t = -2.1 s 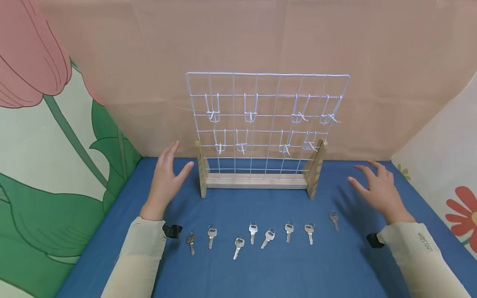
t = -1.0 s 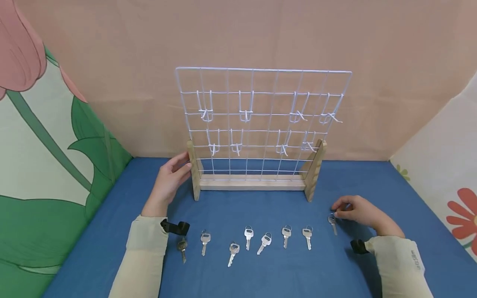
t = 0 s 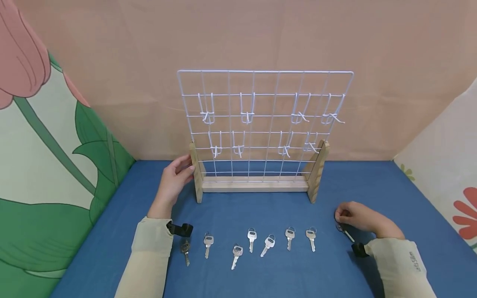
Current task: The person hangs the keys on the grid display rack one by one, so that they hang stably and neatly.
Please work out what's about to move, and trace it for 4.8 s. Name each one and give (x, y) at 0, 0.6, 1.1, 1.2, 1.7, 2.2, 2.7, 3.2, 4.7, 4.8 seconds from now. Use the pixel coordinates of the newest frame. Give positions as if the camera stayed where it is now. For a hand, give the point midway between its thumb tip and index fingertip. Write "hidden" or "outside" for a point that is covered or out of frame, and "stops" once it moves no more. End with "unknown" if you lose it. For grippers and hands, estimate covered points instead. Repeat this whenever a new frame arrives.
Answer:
silver key with ring: (344, 232) (344, 228) (344, 228) (344, 229) (332, 209) (330, 180) (337, 141) (328, 127) stops
right hand: (333, 220) (333, 214) (336, 218) (336, 219) (332, 202) (333, 177) (343, 131) (332, 120) (312, 227) (312, 228)

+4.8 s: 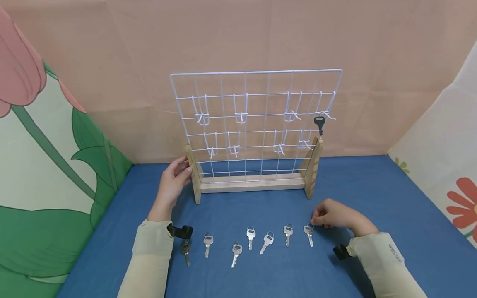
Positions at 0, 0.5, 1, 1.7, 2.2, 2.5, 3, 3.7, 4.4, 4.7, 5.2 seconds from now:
silver key with ring: (309, 234) (309, 229) (304, 203) (318, 164) (309, 154) (304, 151) stops
silver key with ring: (288, 234) (288, 234) (288, 234) (288, 234) (288, 234) (288, 234) (288, 234) (287, 235) (296, 231) (301, 213) (298, 200)
right hand: (309, 224) (306, 219) (302, 199) (318, 158) (310, 146) (308, 144) (311, 165) (284, 228) (291, 220) (297, 207) (297, 194)

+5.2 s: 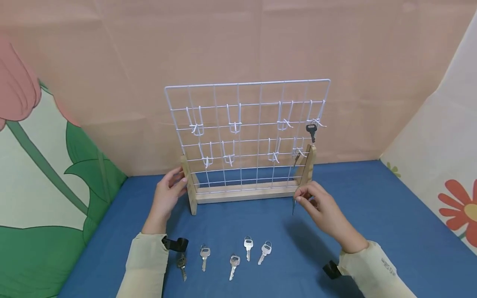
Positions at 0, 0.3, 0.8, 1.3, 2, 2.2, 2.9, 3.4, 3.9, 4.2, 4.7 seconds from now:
silver key with ring: (294, 206) (294, 193) (296, 152) (289, 144) (284, 132) stops
right hand: (293, 200) (295, 184) (295, 138) (287, 127) (290, 139) (288, 154) (265, 238) (266, 244) (264, 244) (265, 245) (265, 240)

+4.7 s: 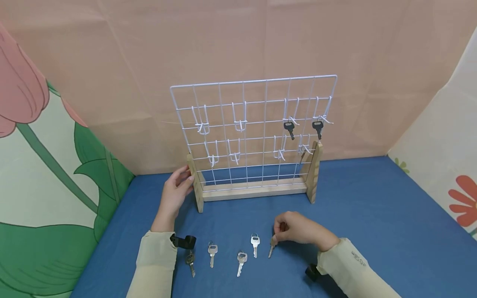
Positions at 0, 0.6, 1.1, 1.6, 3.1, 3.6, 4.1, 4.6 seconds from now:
silver key with ring: (273, 245) (277, 215) (284, 175) (278, 173) (278, 159) stops
silver key with ring: (255, 244) (255, 244) (255, 244) (255, 244) (253, 247) (254, 247) (249, 231) (249, 208)
right hand: (272, 238) (273, 208) (285, 168) (282, 160) (252, 238) (251, 238) (247, 224) (249, 205)

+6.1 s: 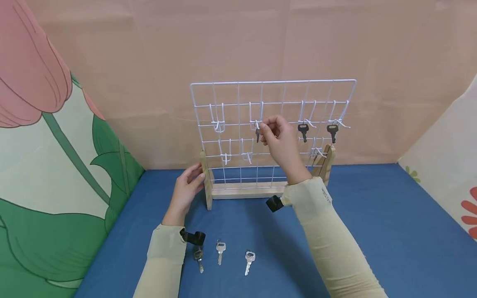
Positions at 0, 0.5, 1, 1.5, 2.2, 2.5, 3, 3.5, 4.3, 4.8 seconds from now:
silver key with ring: (249, 261) (249, 261) (249, 261) (249, 263) (257, 257) (259, 250) (256, 202) (251, 172) (248, 162) (248, 162)
right hand: (258, 125) (262, 180) (247, 246) (245, 256) (253, 247) (252, 238) (253, 195) (250, 167) (252, 171) (226, 233)

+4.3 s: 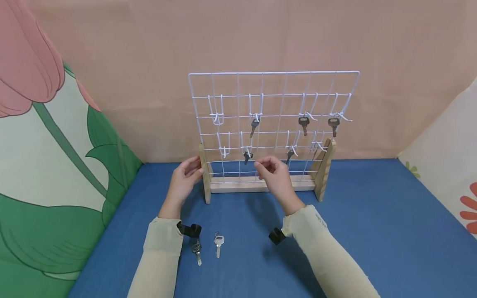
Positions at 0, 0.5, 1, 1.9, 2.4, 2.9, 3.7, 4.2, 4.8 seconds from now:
silver key with ring: (219, 244) (219, 244) (218, 246) (221, 248) (226, 218) (231, 174) (216, 137) (215, 130) (218, 128)
right hand: (252, 165) (225, 228) (218, 238) (224, 238) (225, 217) (231, 170) (215, 127) (218, 133) (213, 222)

